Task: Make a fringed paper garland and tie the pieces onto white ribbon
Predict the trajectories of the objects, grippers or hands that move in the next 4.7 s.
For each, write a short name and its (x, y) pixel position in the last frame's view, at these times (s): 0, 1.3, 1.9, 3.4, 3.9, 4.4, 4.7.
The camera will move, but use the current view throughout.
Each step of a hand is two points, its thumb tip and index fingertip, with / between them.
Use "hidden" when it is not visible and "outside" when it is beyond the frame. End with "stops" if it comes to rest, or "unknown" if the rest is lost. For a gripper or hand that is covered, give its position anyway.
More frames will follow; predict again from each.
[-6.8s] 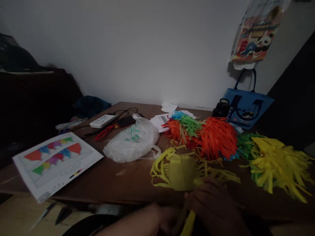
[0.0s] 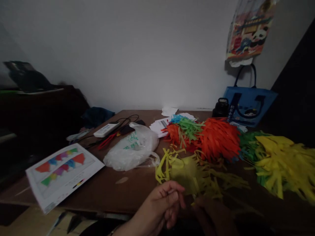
yellow fringed paper tassel: (203, 193) (201, 207) (202, 208) (201, 209) (199, 202) (201, 171) (200, 123)
left hand: (181, 194)/(184, 194) (185, 207)/(187, 216) (185, 209)/(184, 213) (182, 210)/(180, 221) (182, 206)/(182, 220) (183, 154)/(186, 159) (176, 116)/(177, 114)
right hand: (198, 209)/(193, 213) (193, 216)/(188, 212) (196, 220)/(189, 219) (190, 224)/(186, 214) (192, 217)/(194, 219) unknown

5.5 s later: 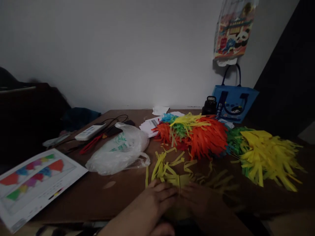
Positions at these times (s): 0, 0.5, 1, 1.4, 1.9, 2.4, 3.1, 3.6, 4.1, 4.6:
yellow fringed paper sheet: (179, 190) (179, 183) (179, 188) (179, 187) (177, 186) (179, 190) stops
left hand: (178, 227)/(183, 200) (177, 228)/(185, 201) (167, 189)/(168, 196) (166, 186)/(168, 185) (169, 189)/(169, 181) (170, 201)/(175, 204) (162, 186)/(163, 188) (171, 197)/(170, 199) (163, 190)/(164, 198) (168, 194)/(171, 196)
right hand: (185, 203)/(177, 200) (192, 197)/(182, 198) (192, 181)/(189, 185) (194, 173)/(190, 168) (187, 190)/(185, 199) (189, 189)/(188, 198) (190, 179)/(189, 183) (180, 191)/(180, 195) (192, 183)/(190, 190) (186, 182)/(185, 188)

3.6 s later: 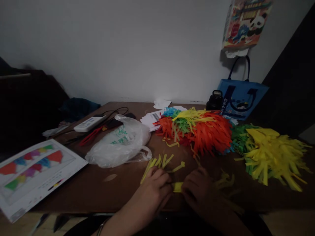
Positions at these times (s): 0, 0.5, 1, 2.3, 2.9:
left hand: (173, 192)/(172, 194) (165, 185)/(166, 193) (170, 189)/(173, 191) (167, 183)/(167, 185) (169, 184)/(171, 186)
right hand: (183, 187)/(182, 190) (195, 179)/(193, 185) (189, 178)/(188, 184) (193, 177)/(193, 179) (184, 178)/(182, 178)

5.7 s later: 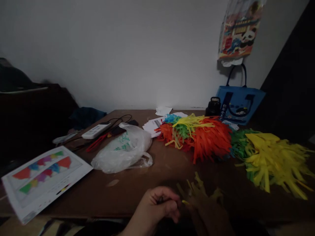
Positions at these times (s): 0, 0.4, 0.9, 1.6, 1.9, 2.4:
left hand: (180, 203)/(178, 201) (180, 204)/(179, 207) (177, 209)/(181, 219) (177, 215)/(184, 221) (177, 215)/(182, 221) (181, 215)/(182, 213)
right hand: (192, 214)/(186, 212) (192, 209)/(191, 221) (184, 217)/(185, 212) (185, 221)/(186, 223) (190, 217)/(189, 226) (189, 214)/(188, 225)

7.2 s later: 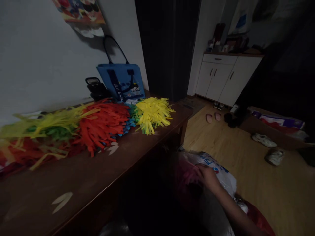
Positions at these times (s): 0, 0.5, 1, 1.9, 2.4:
pink fringed paper stack: (188, 176) (123, 212) (69, 218) (5, 225) (2, 228)
right hand: (193, 168)/(191, 169) (105, 184)/(100, 184) (77, 177)/(68, 178) (82, 184)/(70, 192) (72, 196)/(66, 204)

